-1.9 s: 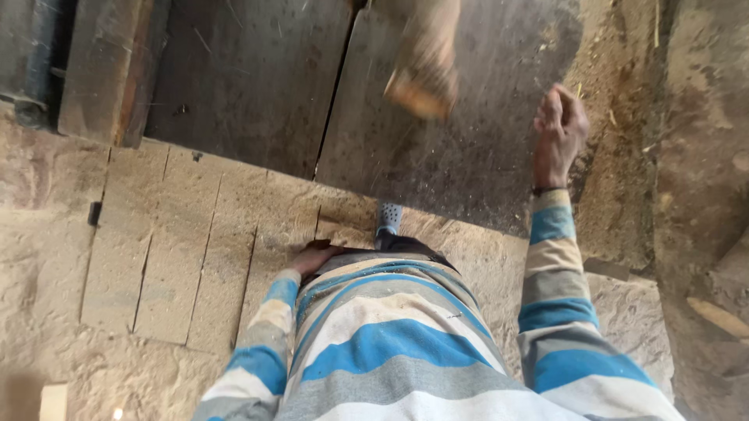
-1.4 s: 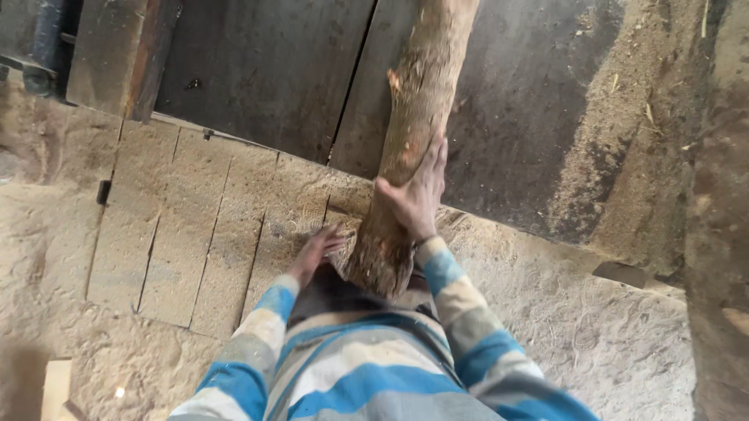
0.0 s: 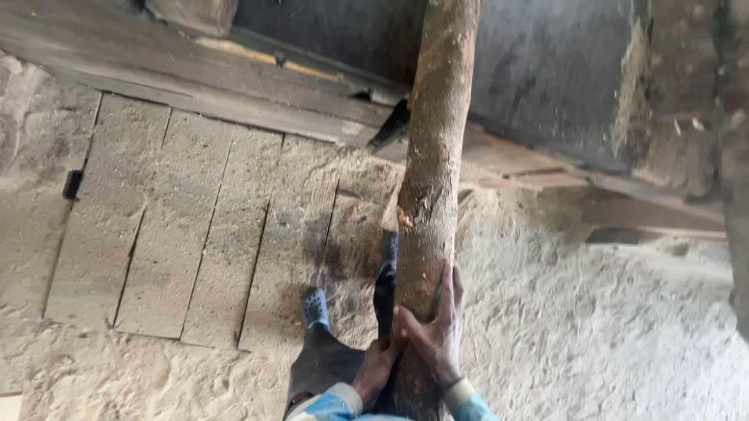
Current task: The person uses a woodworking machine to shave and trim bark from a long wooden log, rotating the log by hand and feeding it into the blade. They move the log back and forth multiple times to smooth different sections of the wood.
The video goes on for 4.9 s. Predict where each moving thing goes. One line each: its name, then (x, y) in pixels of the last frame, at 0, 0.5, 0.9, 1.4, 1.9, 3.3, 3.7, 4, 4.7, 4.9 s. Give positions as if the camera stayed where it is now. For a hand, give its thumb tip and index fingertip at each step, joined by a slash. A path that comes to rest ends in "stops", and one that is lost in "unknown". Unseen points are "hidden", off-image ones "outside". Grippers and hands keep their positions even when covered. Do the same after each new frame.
long log with brown bark and orange knots: (435, 175) (454, 61) outside outside (416, 150) (434, 168) (452, 112) (469, 61) (443, 101) (446, 159)
left hand: (401, 330)/(410, 345) (442, 256)/(407, 192) (475, 119)/(425, 48) (462, 142)/(408, 74) (363, 366)/(322, 297) (365, 372)/(340, 312) (407, 289)/(377, 233) (429, 211)/(403, 167) (438, 256)/(409, 202) (445, 326)/(418, 260)
right hand: (400, 305)/(453, 258) (417, 185)/(474, 135) (426, 50)/outside (419, 68)/(478, 17) (348, 286)/(405, 244) (350, 308)/(375, 260) (379, 233)/(374, 208) (406, 148)/(401, 133) (436, 222)/(474, 187) (439, 306)/(464, 261)

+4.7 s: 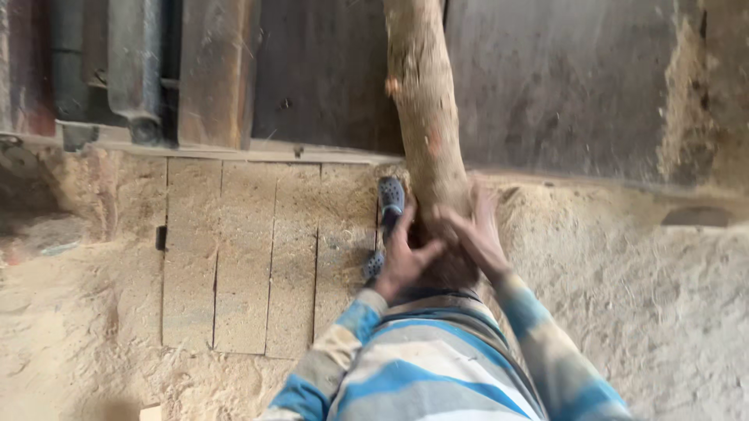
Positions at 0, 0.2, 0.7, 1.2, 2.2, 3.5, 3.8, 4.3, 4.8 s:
long log with brown bark and orange knots: (424, 99) (436, 152) (450, 117) (447, 29) (424, 115) (533, 43) (513, 19) hidden hidden
slender knobby log: (728, 70) (728, 70) (728, 70) (728, 70) (728, 70) (728, 70) outside (653, 234) outside
left hand: (445, 242)/(411, 197) (461, 306)/(428, 249) (461, 283)/(432, 223) (440, 206)/(426, 139) (411, 288)/(379, 232) (495, 147)/(470, 100) (480, 117)/(450, 92) (514, 306)/(494, 282) outside
right hand: (435, 210)/(466, 172) (452, 289)/(475, 244) (459, 269)/(494, 221) (443, 158)/(472, 112) (390, 256)/(436, 199) (668, 129)/(731, 101) (717, 114)/outside (556, 235)/(664, 195) outside

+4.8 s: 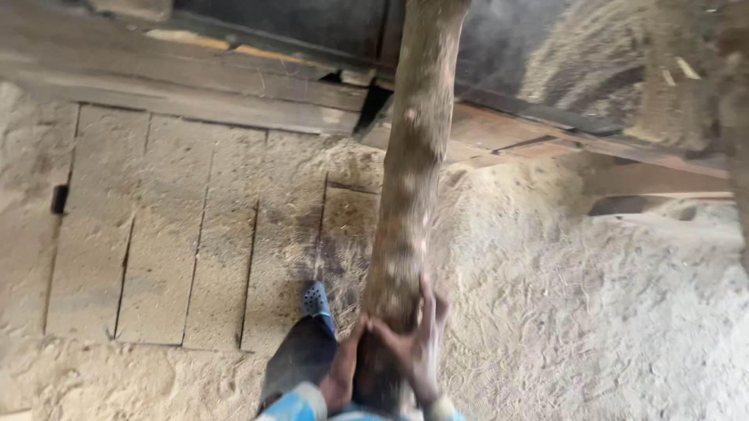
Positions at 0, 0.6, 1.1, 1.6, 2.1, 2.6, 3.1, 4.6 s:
slender knobby log: (412, 170) (371, 153) outside outside outside (373, 109) (348, 178) (396, 7)
left hand: (362, 315)/(382, 321) (362, 275)/(386, 285) (395, 229)/(379, 170) (415, 87)/(382, 14) (394, 206)/(346, 132) (355, 293)/(315, 224) (346, 338)/(300, 253) (365, 199)/(332, 103)
right hand: (370, 318)/(428, 269) (363, 294)/(420, 247) (383, 176)/(443, 129) (384, 19)/outside (359, 112)/(425, 67) (323, 215)/(398, 176) (313, 254)/(392, 214) (339, 116)/(416, 73)

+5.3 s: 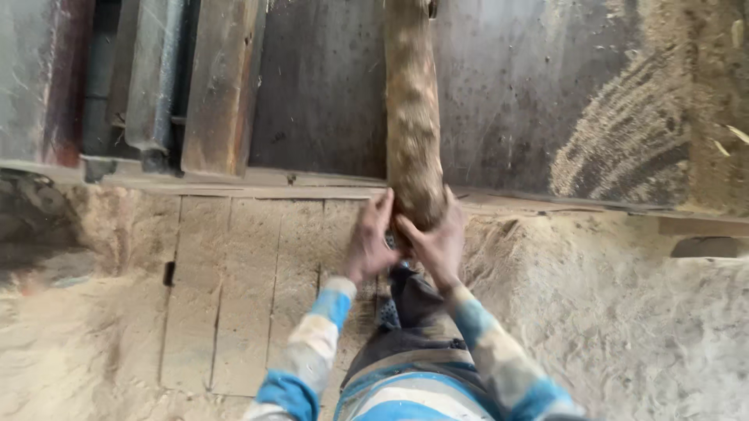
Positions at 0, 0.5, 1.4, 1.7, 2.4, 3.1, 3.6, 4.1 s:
slender knobby log: (413, 105) (410, 150) (435, 33) (411, 105) (414, 135) (433, 25) hidden hidden
left hand: (412, 249)/(386, 183) (428, 312)/(398, 237) (410, 136)/(378, 91) (413, 240)/(370, 190) (426, 251)/(372, 194) (488, 139)/(490, 131) (691, 360)/(717, 342) outside
right hand: (399, 213)/(445, 181) (424, 271)/(454, 244) (415, 45)/(461, 8) (401, 176)/(447, 140) (435, 196)/(446, 170) (480, 9)/outside (563, 240)/(564, 222) outside

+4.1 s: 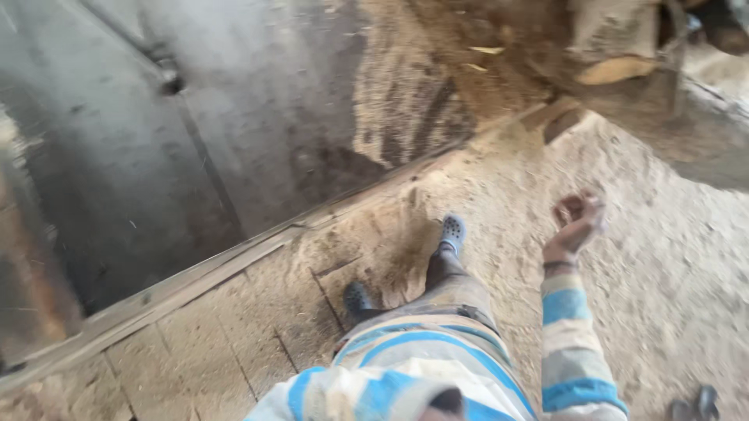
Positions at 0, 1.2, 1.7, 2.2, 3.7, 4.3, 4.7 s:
thick curved log with rough cracked bark: (620, 99) (592, 113) (394, 161) (276, 220) (188, 275) (179, 237) (178, 211)
left hand: (472, 216)/(504, 189) (546, 122)/(487, 93) (375, 234)/(416, 236) (269, 274)/(321, 266) (277, 321)/(308, 302) (278, 294)/(277, 277) (274, 282)/(271, 270)
right hand: (592, 198)/(585, 193) (637, 280)/(614, 260) (545, 268)/(516, 251) (305, 284)/(323, 214) (272, 303)/(312, 224) (254, 257)/(285, 195) (244, 239)/(275, 178)

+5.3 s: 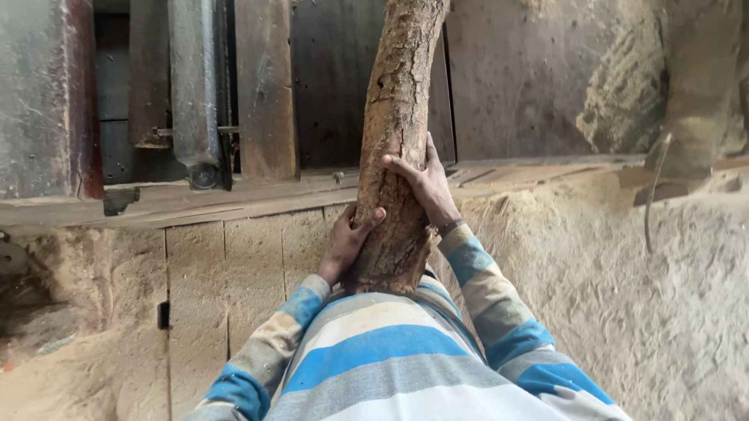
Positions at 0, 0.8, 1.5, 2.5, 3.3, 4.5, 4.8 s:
thick curved log with rough cracked bark: (397, 123) (377, 195) (392, 218) (414, 130) (431, 88) outside outside
left hand: (381, 215)/(367, 206) (397, 319)/(356, 281) (387, 330)/(358, 285) (406, 215)/(368, 192) (446, 189)/(397, 156) (419, 29)/(396, 28) (371, 53)/(356, 56)
right hand: (389, 161)/(428, 129) (384, 281)/(412, 231) (435, 285)/(407, 267) (414, 247)/(460, 190) (430, 245)/(484, 160) (409, 55)/outside outside

